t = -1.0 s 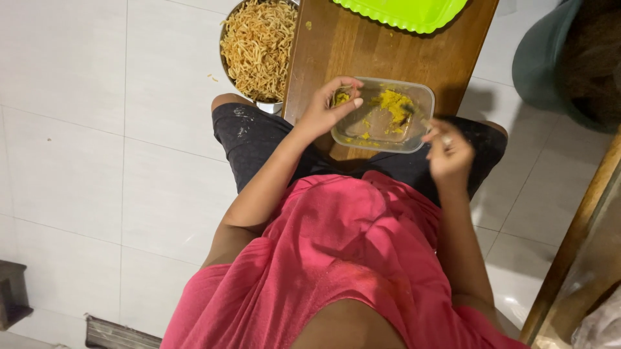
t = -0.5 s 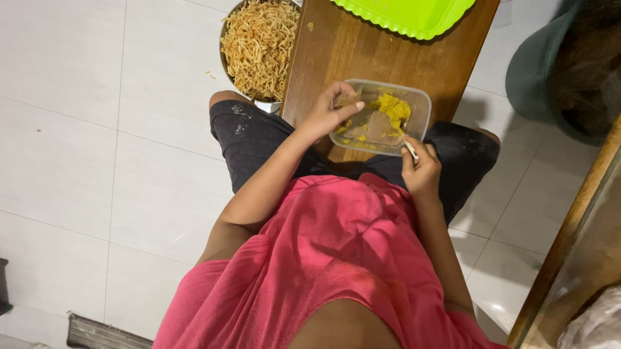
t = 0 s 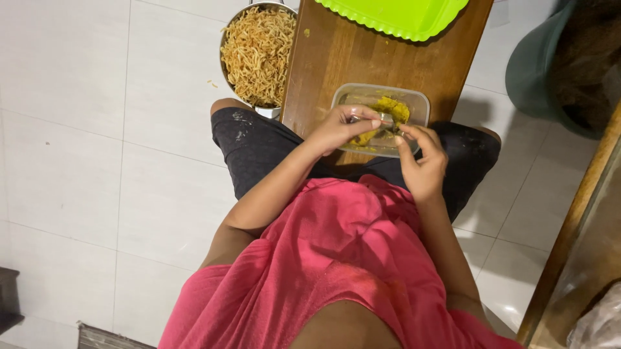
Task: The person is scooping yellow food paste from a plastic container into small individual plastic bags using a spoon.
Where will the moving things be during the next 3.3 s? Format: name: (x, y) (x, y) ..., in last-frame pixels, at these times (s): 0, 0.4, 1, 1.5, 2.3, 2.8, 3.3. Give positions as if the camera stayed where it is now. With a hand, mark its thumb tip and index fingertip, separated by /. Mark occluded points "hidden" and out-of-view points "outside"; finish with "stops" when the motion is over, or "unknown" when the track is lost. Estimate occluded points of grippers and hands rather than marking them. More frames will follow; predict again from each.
small clear plastic bag: (382, 122) (382, 121) (397, 120) (406, 117) (412, 121) (415, 119) (412, 124)
left hand: (381, 122)/(381, 113) (388, 125)/(390, 116) (393, 122)/(395, 115) (402, 121)/(403, 113) (413, 126)/(415, 117) (411, 120)/(413, 113) (411, 120)/(414, 116)
right hand: (396, 137)/(401, 126) (396, 130)/(398, 126) (415, 125)/(415, 125) (411, 124)/(414, 127) (414, 125)/(418, 125) (420, 125)/(423, 126) (415, 127)/(416, 128)

